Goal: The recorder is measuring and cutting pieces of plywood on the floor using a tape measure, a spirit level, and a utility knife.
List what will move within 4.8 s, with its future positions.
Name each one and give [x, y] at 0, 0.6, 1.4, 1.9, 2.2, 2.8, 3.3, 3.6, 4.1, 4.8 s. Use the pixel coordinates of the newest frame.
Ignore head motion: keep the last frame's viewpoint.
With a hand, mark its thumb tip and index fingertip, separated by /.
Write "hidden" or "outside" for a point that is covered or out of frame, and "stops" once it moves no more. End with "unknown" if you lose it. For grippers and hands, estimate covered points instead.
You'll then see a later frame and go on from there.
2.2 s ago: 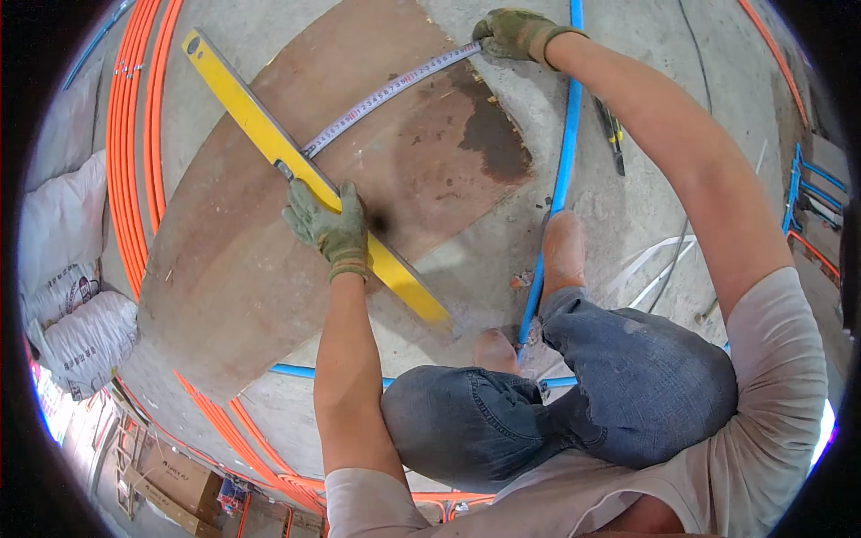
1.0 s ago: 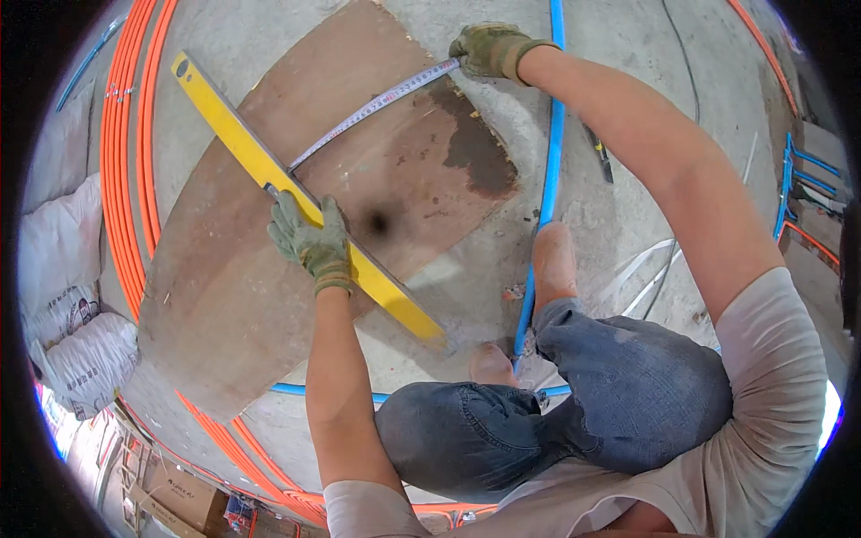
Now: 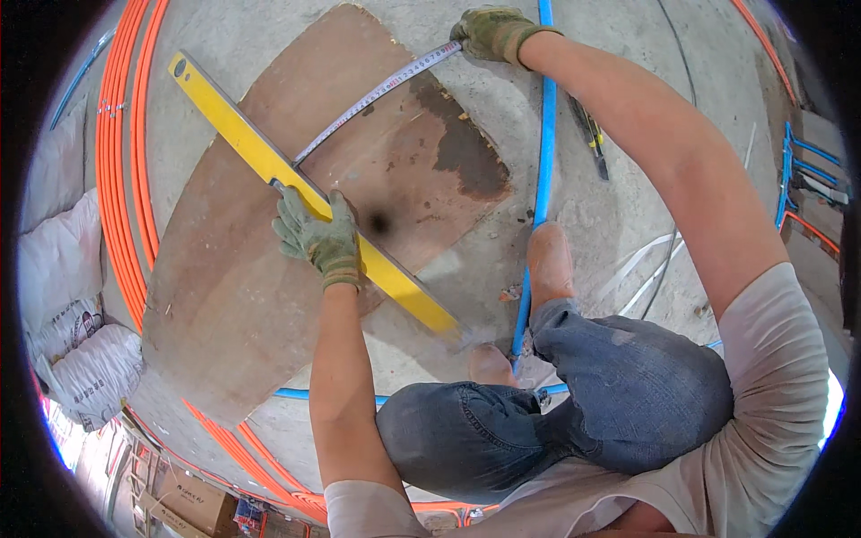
yellow spirit level: [309, 198] [314, 189] [314, 185] stops
left hand: [338, 197]/[288, 191] [342, 185]/[291, 176] [338, 176]/[282, 173] [338, 173]/[285, 170] [338, 173]/[286, 167] stops

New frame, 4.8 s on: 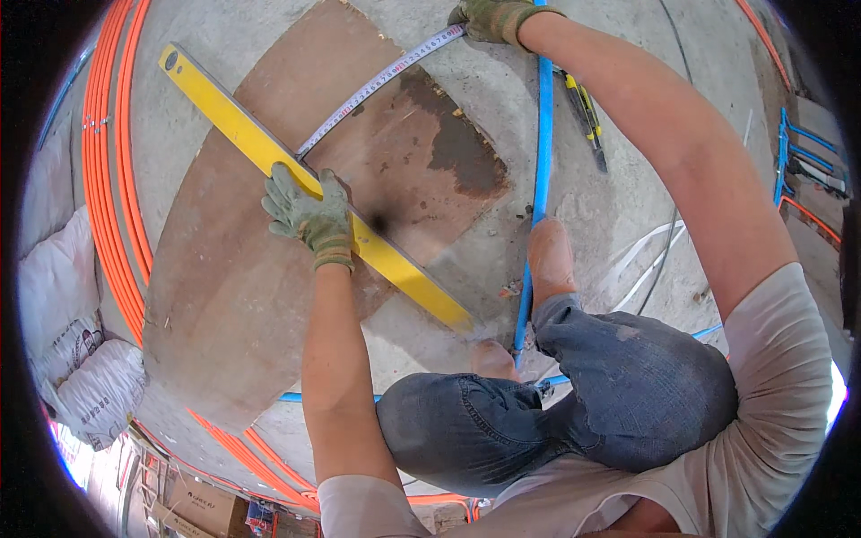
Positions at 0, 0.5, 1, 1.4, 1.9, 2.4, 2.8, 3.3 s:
tape measure: [383, 78] [383, 76] [383, 77] [383, 76] [459, 129] [488, 181] [482, 186] [477, 164]
right hand: [468, 32]/[456, 31] [471, 30]/[458, 29] [470, 30]/[458, 30] [472, 33]/[459, 30] [566, 81]/[553, 85] [565, 131]/[560, 126] [559, 135]/[558, 127] [565, 117]/[556, 111]

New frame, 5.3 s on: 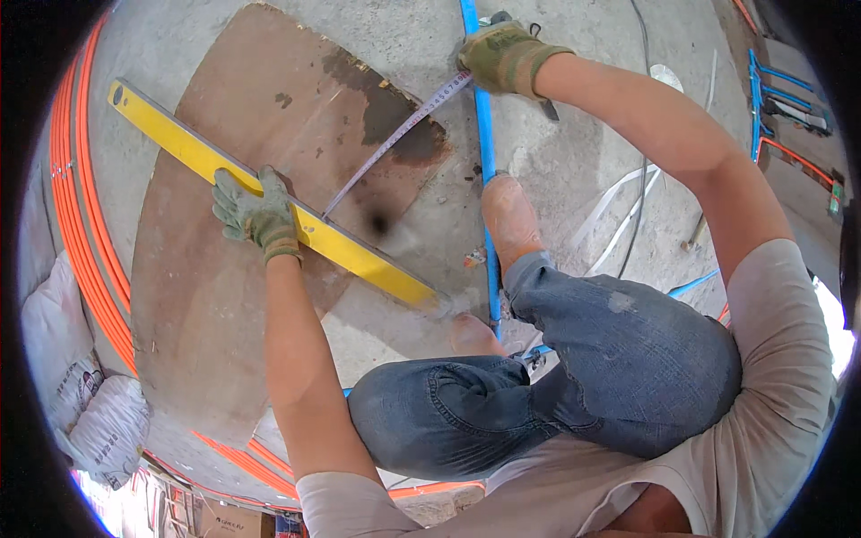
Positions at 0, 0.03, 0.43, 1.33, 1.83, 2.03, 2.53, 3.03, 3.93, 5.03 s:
tape measure: [405, 128] [405, 128] [402, 130] [398, 134] [392, 100] [335, 46] [279, 52] [277, 54] [275, 56] [403, 123]
right hand: [480, 70]/[478, 67] [480, 70]/[479, 67] [479, 74]/[479, 70] [474, 76]/[474, 67] [477, 35]/[473, 35] outside outside outside outside [481, 60]/[479, 61]

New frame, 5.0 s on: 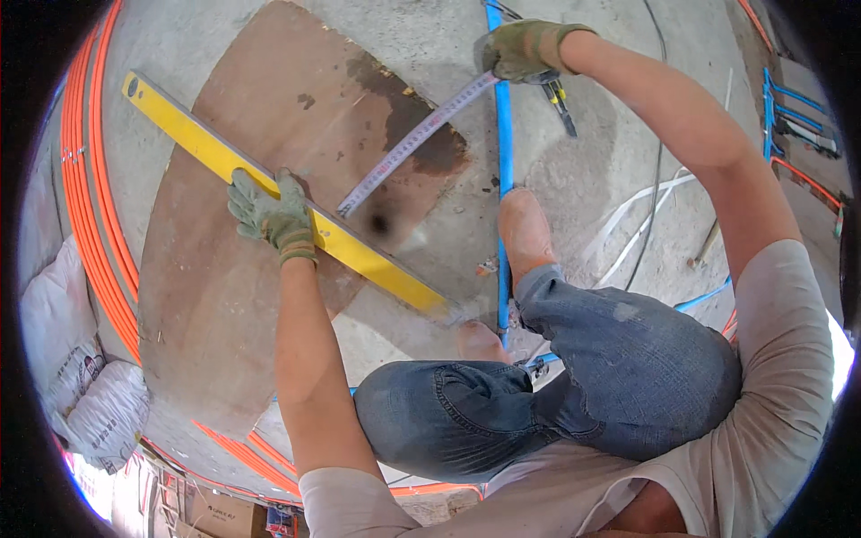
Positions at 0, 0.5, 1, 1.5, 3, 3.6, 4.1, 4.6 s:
tape measure: [424, 130] [415, 131] [414, 132] [411, 135] [396, 102] [263, 48] [272, 43] [274, 43]
right hand: [504, 72]/[501, 73] [497, 75]/[492, 76] [492, 80]/[494, 75] [490, 83]/[492, 79] [483, 42]/[476, 40] outside outside outside

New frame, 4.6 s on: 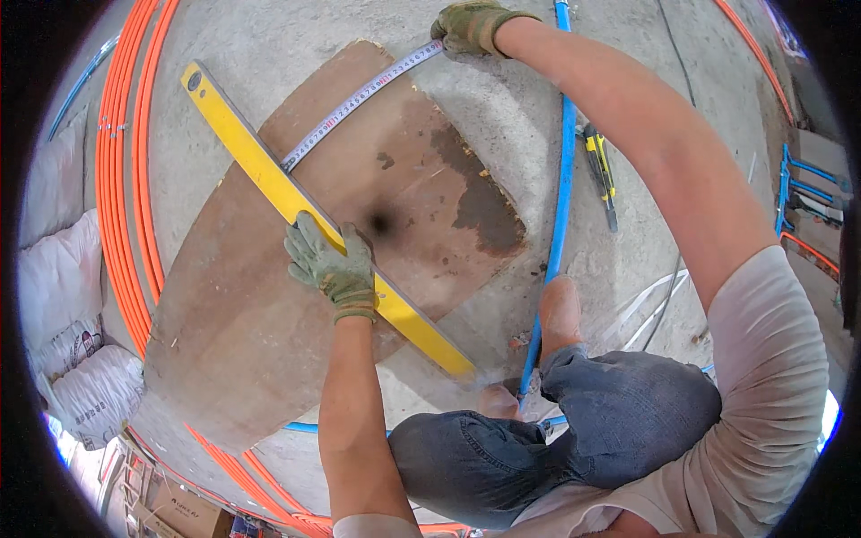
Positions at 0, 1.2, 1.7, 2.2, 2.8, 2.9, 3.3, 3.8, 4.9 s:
yellow spirit level: [323, 230] [327, 239] [328, 241] [321, 224] [326, 223] [323, 221] [320, 213] [313, 212] [327, 222]
tape measure: [366, 91] [654, 180] hidden hidden [648, 228] stops
yellow and black utility knife: [600, 168] [600, 168] [596, 158] [597, 191] [520, 246] [514, 247] [349, 186] [309, 176] [402, 266]
left hand: [351, 230]/[303, 215] [325, 222]/[298, 210] [325, 221]/[299, 210] [331, 219]/[304, 210] stops
right hand: [458, 46]/[443, 41] [657, 148]/[636, 138] [600, 184]/[614, 156] [602, 189]/[583, 177] [504, 246]/[479, 200] [493, 244]/[468, 198] [318, 173]/[316, 161] [272, 156]/[277, 160] [376, 246]/[371, 255]

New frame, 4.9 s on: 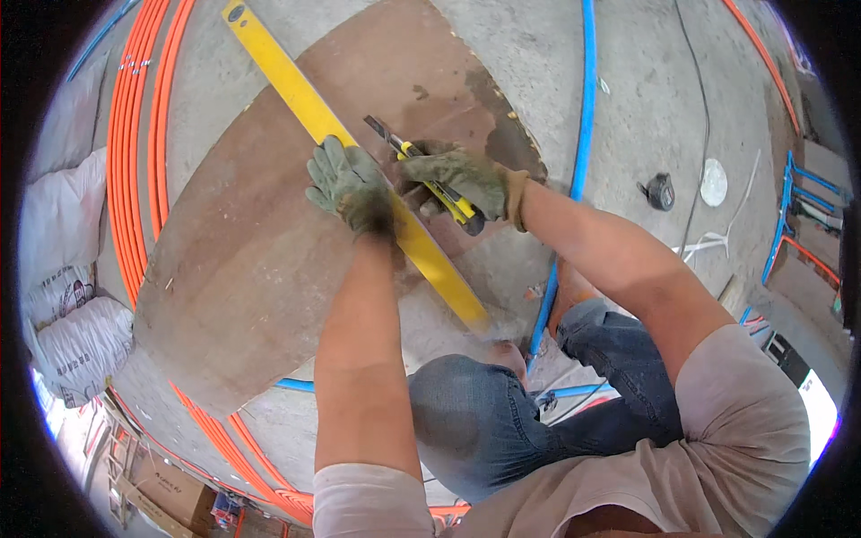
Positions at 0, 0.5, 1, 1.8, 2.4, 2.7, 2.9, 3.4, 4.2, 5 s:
yellow and black utility knife: [433, 182] [436, 211] [432, 203] [321, 74] [308, 68] [319, 80] [338, 104] [383, 163] [495, 306] [308, 69]
right hand: [408, 161]/[400, 174] [415, 198]/[409, 216] [411, 206]/[403, 202] [321, 89]/[329, 88] [334, 107]/[333, 99] [334, 124]/[338, 120] [346, 147]/[349, 141] [393, 206]/[397, 198] [491, 316]/[487, 297] [314, 95]/[318, 86]

